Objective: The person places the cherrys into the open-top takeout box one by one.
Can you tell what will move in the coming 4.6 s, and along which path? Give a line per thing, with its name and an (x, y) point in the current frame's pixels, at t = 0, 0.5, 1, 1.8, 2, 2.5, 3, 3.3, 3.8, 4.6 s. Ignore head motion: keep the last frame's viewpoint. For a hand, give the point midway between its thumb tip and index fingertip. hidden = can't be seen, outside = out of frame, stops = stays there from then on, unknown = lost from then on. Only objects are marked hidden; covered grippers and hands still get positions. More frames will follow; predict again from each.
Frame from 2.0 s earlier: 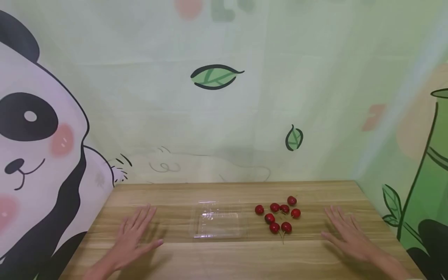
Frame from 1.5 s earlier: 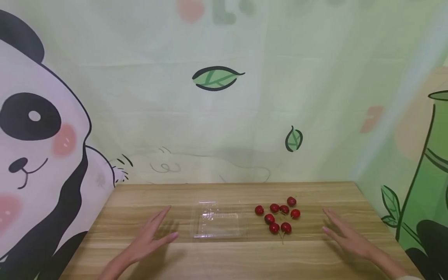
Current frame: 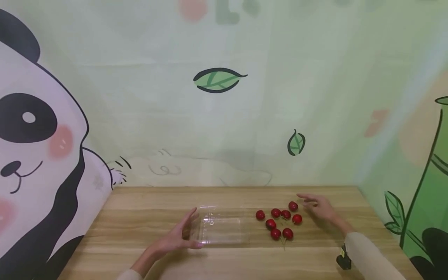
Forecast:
red cherry: (293, 206) (293, 206) (292, 208) (292, 205) (287, 203) (264, 207) (241, 218) (229, 226) (214, 232) (210, 237)
right hand: (292, 195) (290, 199) (289, 202) (289, 200) (285, 199) (265, 202) (244, 210) (233, 217) (219, 224) (214, 229)

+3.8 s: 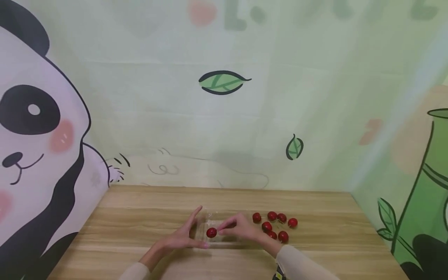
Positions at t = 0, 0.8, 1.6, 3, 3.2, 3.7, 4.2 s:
right hand: (216, 224) (211, 229) (223, 221) (281, 222) (283, 224) (292, 216) (287, 219)

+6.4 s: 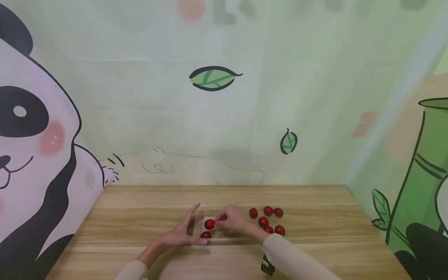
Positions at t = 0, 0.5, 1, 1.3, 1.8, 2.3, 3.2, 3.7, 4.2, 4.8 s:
red cherry: (280, 230) (280, 230) (280, 230) (280, 230) (280, 230) (280, 230) (279, 228) (278, 228) (278, 226) (268, 215)
right hand: (214, 217) (210, 221) (214, 212) (236, 206) (267, 219) (275, 229) (275, 227) (275, 226) (275, 221) (266, 211)

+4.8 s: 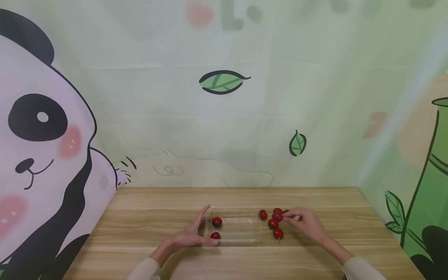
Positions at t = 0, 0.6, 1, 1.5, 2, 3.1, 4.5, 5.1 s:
red cherry: (278, 217) (249, 214) (231, 219) (223, 226) stops
right hand: (275, 213) (250, 208) (233, 212) (226, 217) (222, 219) (259, 213) (276, 224) (274, 225)

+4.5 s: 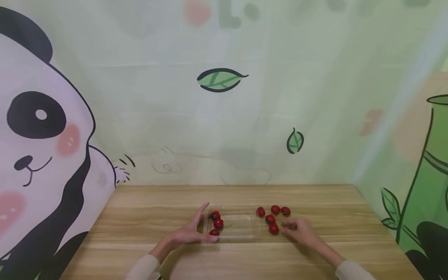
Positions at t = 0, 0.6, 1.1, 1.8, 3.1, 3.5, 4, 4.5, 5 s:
red cherry: (274, 229) (275, 230) (274, 224) (236, 214) (225, 232) stops
right hand: (273, 221) (272, 222) (271, 217) (237, 208) (230, 219) (258, 205) (270, 212) stops

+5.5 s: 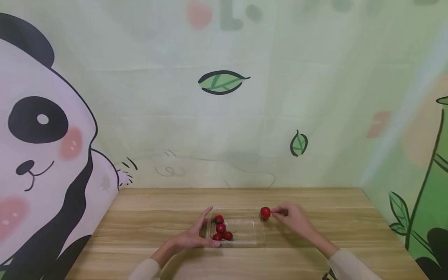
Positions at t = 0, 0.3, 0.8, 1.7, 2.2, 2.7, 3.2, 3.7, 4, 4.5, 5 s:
red cherry: (265, 212) (246, 214) (232, 223) (233, 229) stops
red cherry: (264, 216) (264, 216) (264, 216) (264, 216) (264, 216) (264, 216) (264, 219) (264, 223) (269, 224) (264, 215) (244, 216)
right hand: (265, 209) (248, 209) (234, 217) (234, 224) (256, 203) (262, 207) (261, 211) (262, 215) (266, 217) (263, 209) (245, 211)

